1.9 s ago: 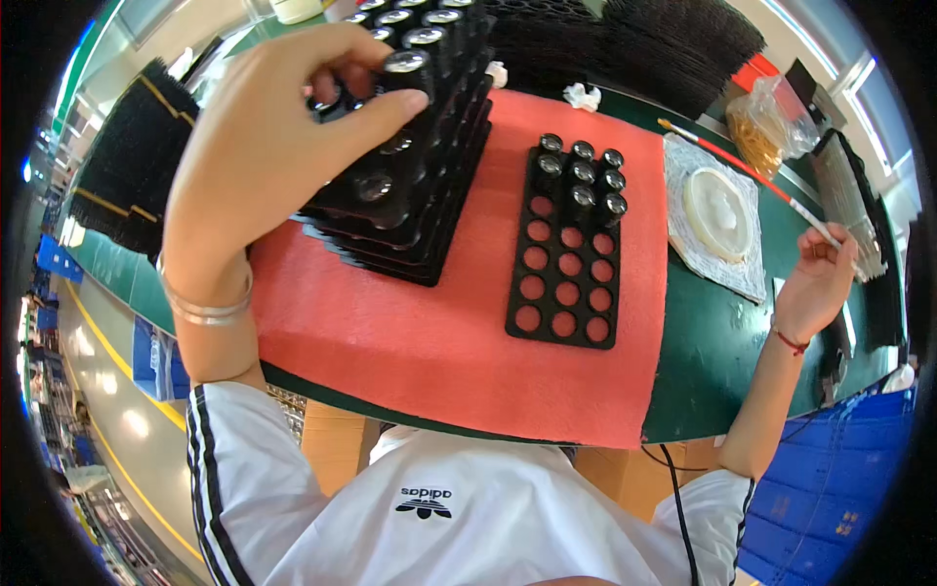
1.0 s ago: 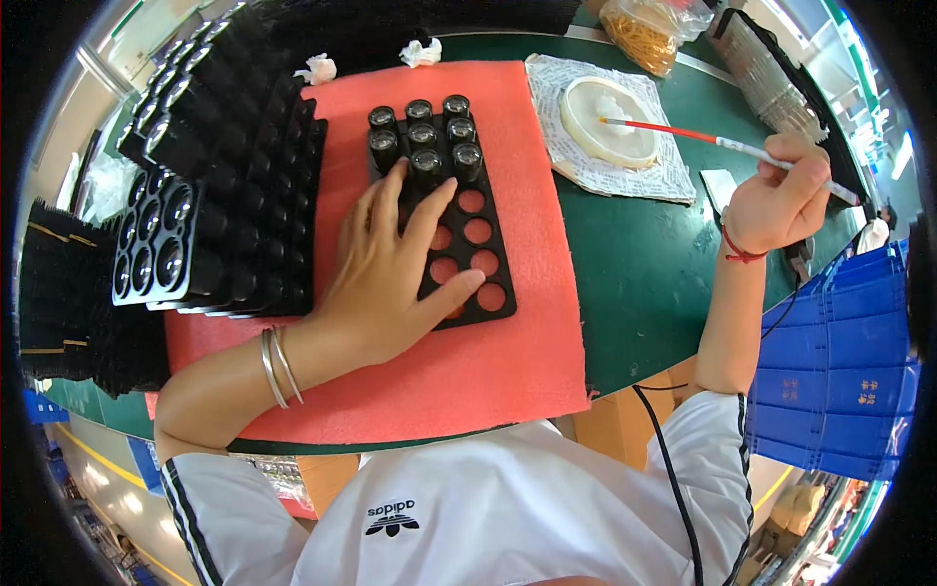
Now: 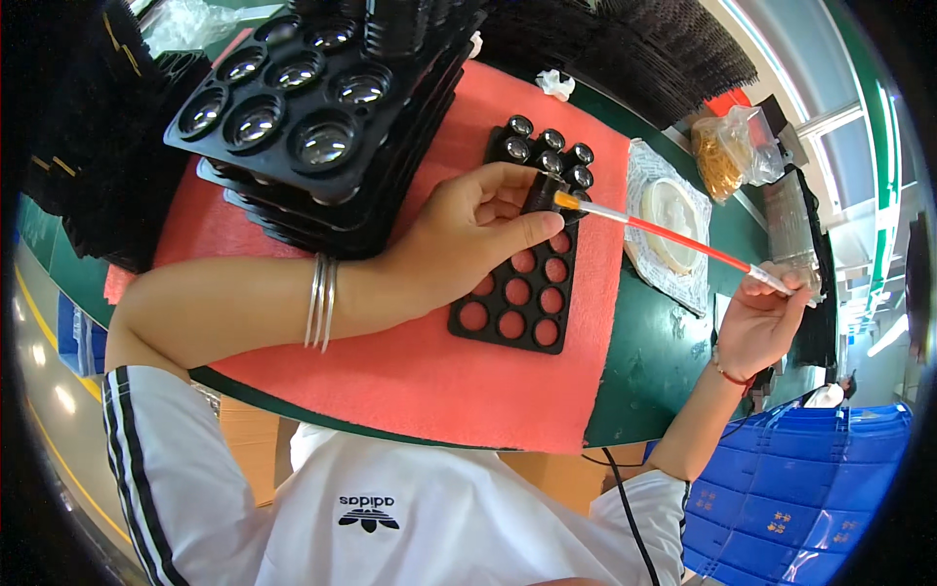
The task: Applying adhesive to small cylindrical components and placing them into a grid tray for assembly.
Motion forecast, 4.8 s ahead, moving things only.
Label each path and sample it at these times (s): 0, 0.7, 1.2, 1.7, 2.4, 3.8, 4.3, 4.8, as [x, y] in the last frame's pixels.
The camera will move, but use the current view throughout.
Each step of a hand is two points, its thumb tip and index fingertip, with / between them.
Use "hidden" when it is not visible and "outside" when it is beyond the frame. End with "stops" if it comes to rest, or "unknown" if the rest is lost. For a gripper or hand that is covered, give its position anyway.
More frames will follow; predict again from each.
red-handled paintbrush: [685, 242] [713, 217] [726, 205] [724, 207] [722, 211] [761, 283] [759, 281] [752, 240]
black cylindrical lens component: [548, 198] [542, 186] [665, 497] [341, 4] [342, 6] [322, 3] stops
black cylindrical lens component: [575, 205] [575, 205] [575, 205] [575, 205] [575, 205] [575, 205] [575, 205] [555, 200]
left hand: [554, 230]/[554, 186] [551, 213]/[558, 189] [592, 426]/[637, 368] [317, 40]/[288, 3] [322, 45]/[282, 20] [530, 345]/[574, 245] [521, 326]/[574, 240] [559, 251]/[568, 191]
right hand: [812, 299]/[791, 284] [810, 281]/[788, 265] [807, 278]/[791, 261] [802, 273]/[786, 257] [803, 275]/[786, 258] [823, 333]/[800, 306] [812, 306]/[785, 287] [822, 297]/[805, 283]

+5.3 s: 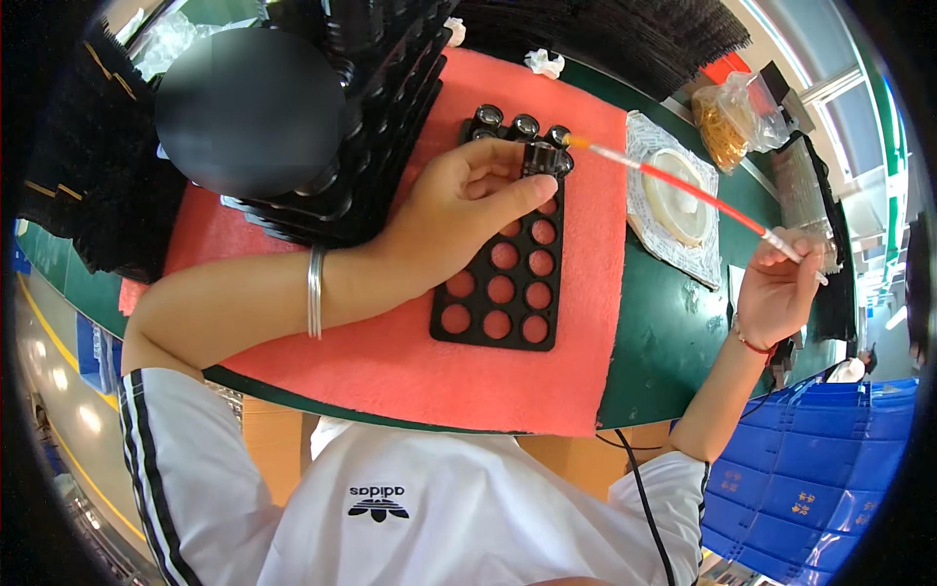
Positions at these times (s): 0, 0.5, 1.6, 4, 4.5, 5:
red-handled paintbrush: [703, 196] [687, 211] [728, 160] [787, 200] [772, 180] [773, 185]
black cylindrical lens component: [545, 161] [540, 174] [585, 367] [240, 20] stops
left hand: [551, 189]/[543, 165] [552, 201]/[544, 179] [553, 366]/[583, 326] unknown
right hand: [819, 259]/[800, 251] [802, 253]/[784, 247] [808, 237]/[797, 221] [811, 236]/[801, 214] [808, 231]/[799, 209] [803, 228]/[793, 205]

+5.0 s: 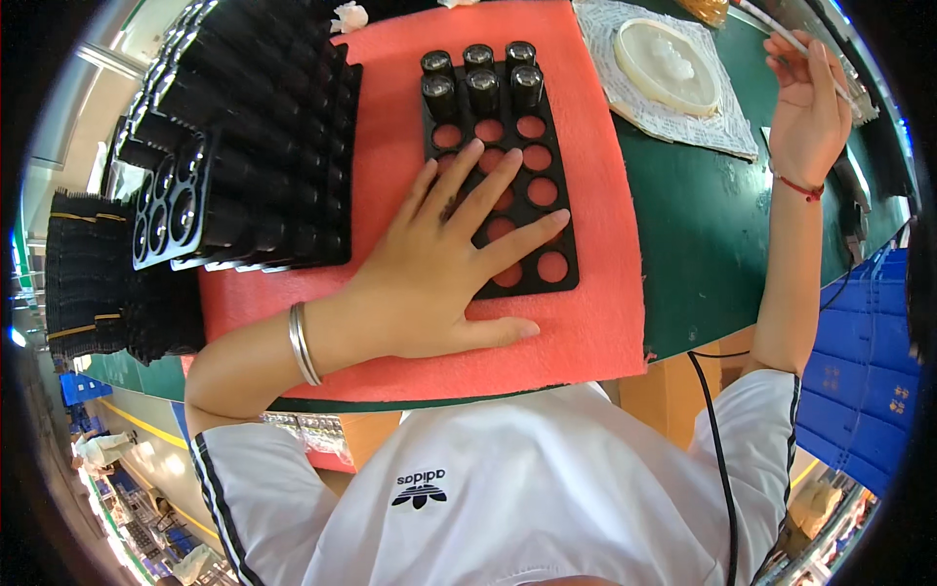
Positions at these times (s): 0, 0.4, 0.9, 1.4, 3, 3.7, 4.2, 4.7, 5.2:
red-handled paintbrush: [761, 18] [760, 15] [761, 17] [757, 19] [727, 4] [727, 5] [728, 5] [800, 78] [727, 183]
left hand: [518, 322]/[556, 222] [514, 297]/[537, 219] [494, 257]/[490, 253] [475, 198]/[491, 212] [429, 176]/[417, 180] [477, 173]/[467, 180] [486, 172]/[483, 179] [476, 213]/[470, 216] [524, 285]/[519, 279]

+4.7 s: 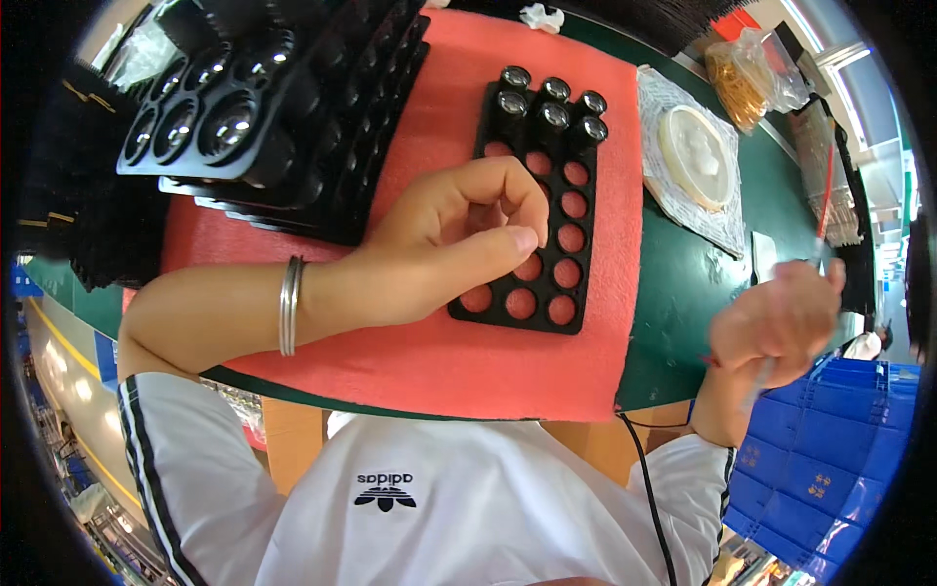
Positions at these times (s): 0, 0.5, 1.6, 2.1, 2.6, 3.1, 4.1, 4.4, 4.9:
red-handled paintbrush: [823, 227] [743, 284] [743, 297] [744, 290] [742, 289] [739, 284] [731, 280] stops
left hand: [532, 243]/[521, 243] [554, 322]/[548, 315] [571, 355]/[562, 354] stops
right hand: [747, 308]/[764, 280] [593, 322]/[589, 335] [598, 344]/[598, 357] [599, 342]/[598, 352] [595, 346]/[598, 353] stops

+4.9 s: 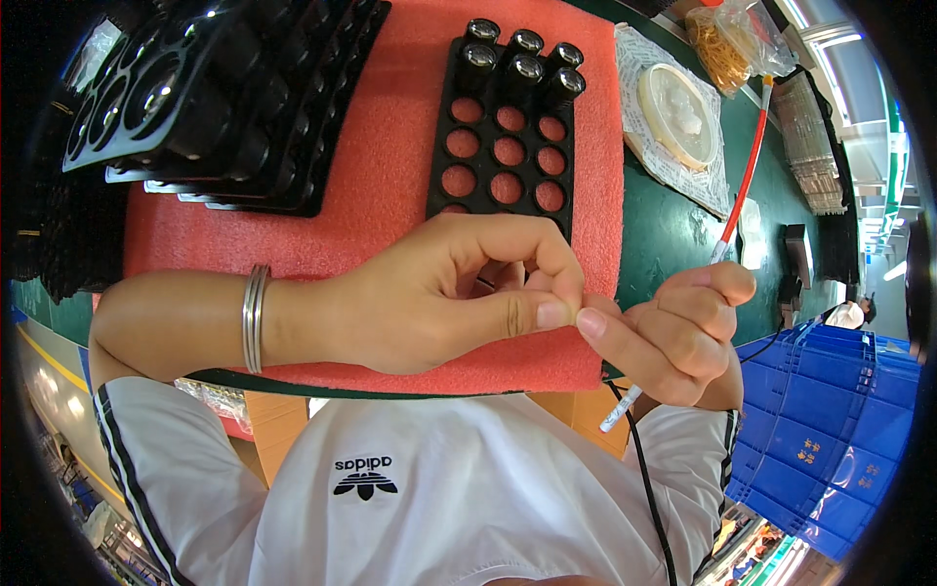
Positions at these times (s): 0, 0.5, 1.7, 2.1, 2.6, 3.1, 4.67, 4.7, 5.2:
red-handled paintbrush: [723, 243] [724, 243] [726, 238] [764, 237] [882, 280] [801, 211] [700, 151] [701, 151] [709, 141]
black cylindrical lens component: [476, 64] [476, 64] [476, 64] [476, 64] [476, 64] [502, 107] [514, 115] stops
left hand: [558, 321]/[549, 318] [558, 323]/[551, 320] [558, 322]/[554, 320] [527, 233]/[561, 167] [491, 183]/[493, 79] [497, 139]/[496, 97] [536, 148]/[516, 114] [535, 146]/[515, 114] [514, 127]/[522, 98]
right hand: [582, 318]/[588, 326] [583, 324]/[590, 327] [592, 313]/[593, 317] [632, 290]/[648, 263] [815, 408]/[852, 281] [865, 307]/[817, 232] [858, 210]/[826, 205] [857, 208]/[825, 204] [851, 200]/[825, 202]

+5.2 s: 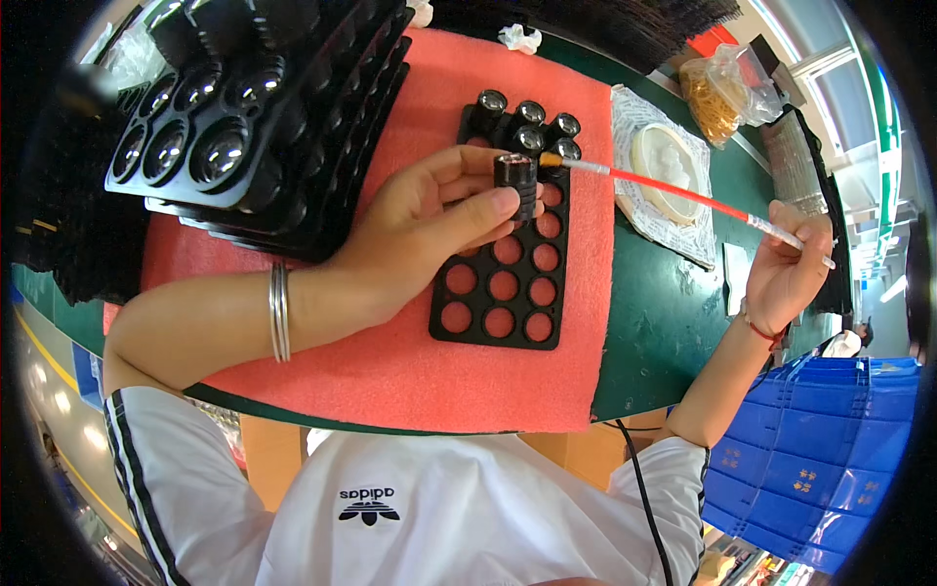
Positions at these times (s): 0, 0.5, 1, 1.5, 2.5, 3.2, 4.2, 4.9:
red-handled paintbrush: [691, 196] [722, 153] [735, 153] [746, 163] [773, 207] [772, 216] [763, 237] [715, 168]
black cylindrical lens component: [514, 186] [418, 130] [258, 62] [226, 58] stops
black cylindrical lens component: [527, 142] [527, 142] [527, 142] [527, 142] [527, 142] [527, 142] [536, 137] [508, 154]
left hand: [512, 198]/[520, 169] [508, 379]/[528, 346] [206, 122]/[207, 34] [183, 121]/[157, 28] [483, 256]/[478, 249] [518, 245]/[525, 180] [506, 212]/[533, 129] [511, 177]/[516, 149]
right hand: [827, 237]/[802, 243] [823, 226]/[804, 222] [824, 228]/[807, 220] [827, 231]/[810, 218] [844, 260]/[813, 244] [848, 280]/[814, 259] [837, 260]/[791, 252] [829, 228]/[805, 224]

